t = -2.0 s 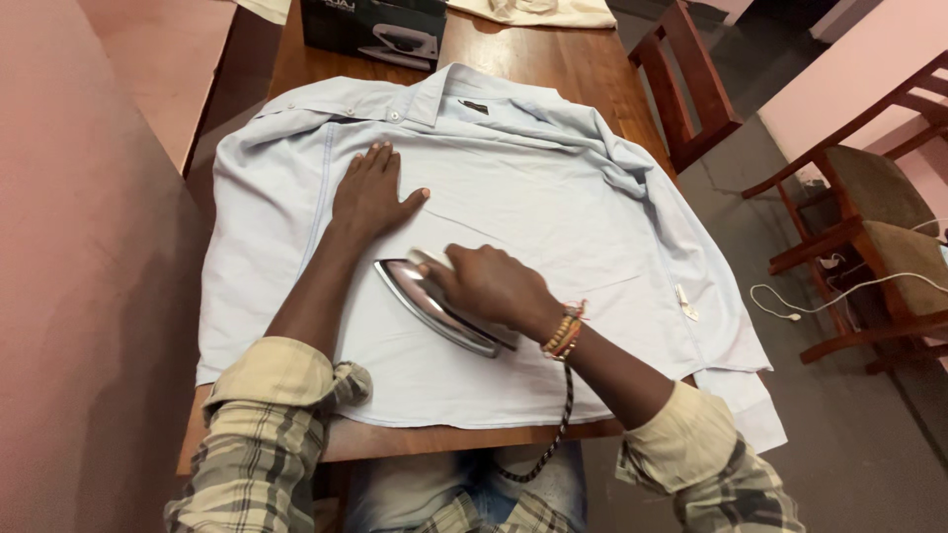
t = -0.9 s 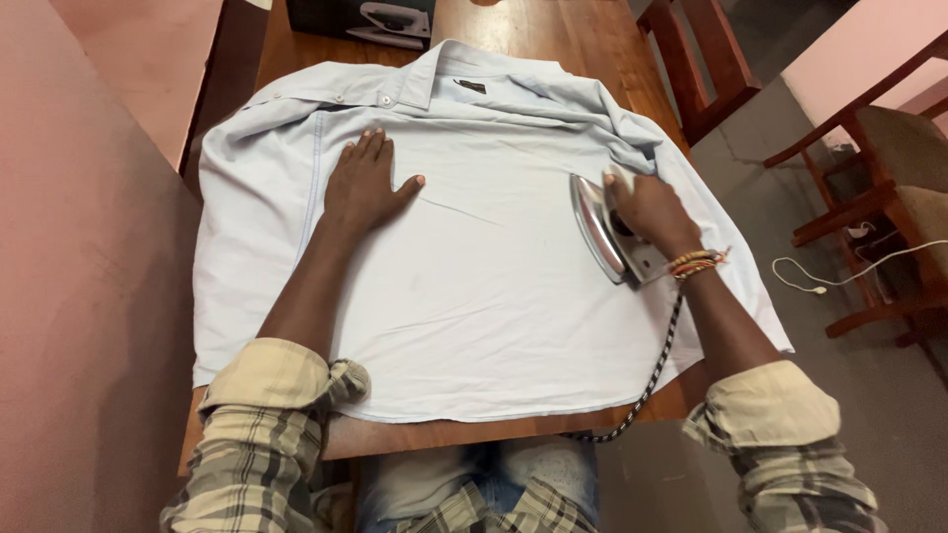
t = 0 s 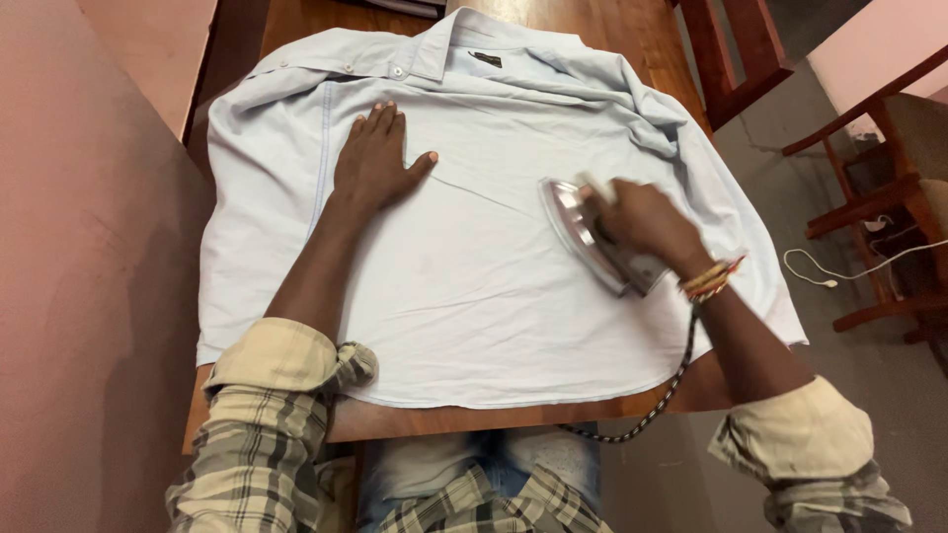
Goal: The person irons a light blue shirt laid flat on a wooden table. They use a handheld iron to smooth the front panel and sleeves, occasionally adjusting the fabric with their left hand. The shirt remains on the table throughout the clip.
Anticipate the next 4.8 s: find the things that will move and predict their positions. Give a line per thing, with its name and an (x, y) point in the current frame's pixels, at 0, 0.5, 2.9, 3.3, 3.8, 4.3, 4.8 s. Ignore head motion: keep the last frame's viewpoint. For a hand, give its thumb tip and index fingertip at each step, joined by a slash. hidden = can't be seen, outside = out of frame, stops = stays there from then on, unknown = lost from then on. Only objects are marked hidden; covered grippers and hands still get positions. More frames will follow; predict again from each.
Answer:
chrome clothes iron: (600, 237) (418, 318) (510, 220) (514, 231) (496, 219) (487, 212) (519, 222)
left hand: (432, 157)/(396, 111) (413, 121)/(399, 106) (416, 184)/(426, 181) (442, 221)/(428, 155) (446, 222)/(429, 145) stops
right hand: (583, 191)/(612, 215) (385, 290)/(422, 290) (499, 169)/(519, 180) (496, 187)/(532, 207) (473, 177)/(510, 196) (458, 167)/(488, 168) (497, 180)/(532, 199)

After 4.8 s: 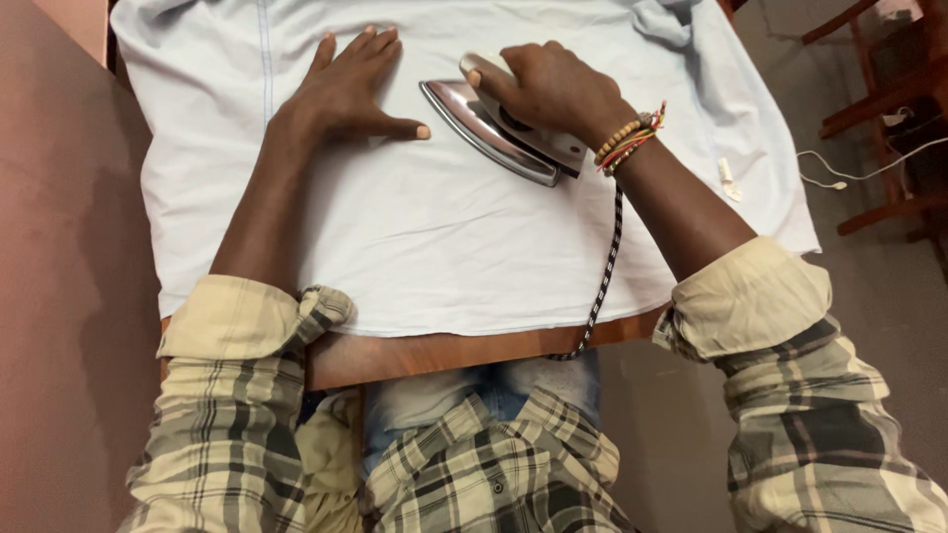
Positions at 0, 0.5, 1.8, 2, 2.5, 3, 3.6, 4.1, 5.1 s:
chrome clothes iron: (501, 126) (496, 130) (522, 105) (577, 110) (644, 118) (474, 185) (366, 243) (386, 183) (399, 102)
left hand: (424, 139)/(391, 43) (425, 141)/(393, 44) (407, 108)/(377, 47) (405, 109)/(374, 48) (402, 104)/(370, 42) (366, 42)/(348, 11) outside (340, 32)/(329, 37) (337, 48)/(333, 25)
right hand: (472, 72)/(515, 98) (467, 80)/(507, 99) (506, 40)/(540, 71) (568, 45)/(597, 71) (643, 50)/(666, 80) (459, 146)/(496, 170) (313, 218)/(372, 216) (340, 130)/(387, 148) (356, 31)/(400, 62)

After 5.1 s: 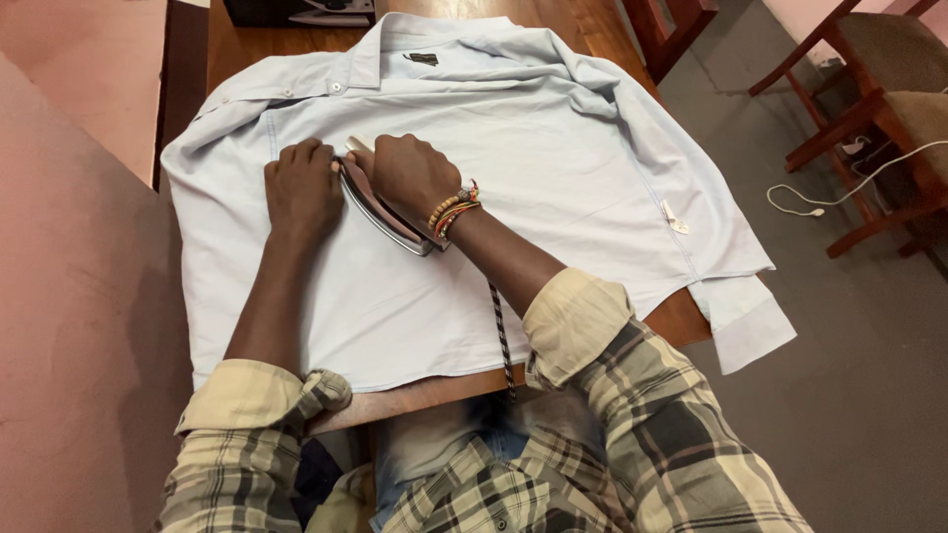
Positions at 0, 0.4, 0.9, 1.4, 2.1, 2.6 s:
chrome clothes iron: (390, 201) (415, 200) (491, 185) (516, 158) (532, 151) (579, 168)
right hand: (350, 157)/(387, 171) (383, 156)/(415, 170) (467, 137)/(494, 152) (495, 106)/(521, 118) (516, 101)/(542, 118) (565, 118)/(591, 134)

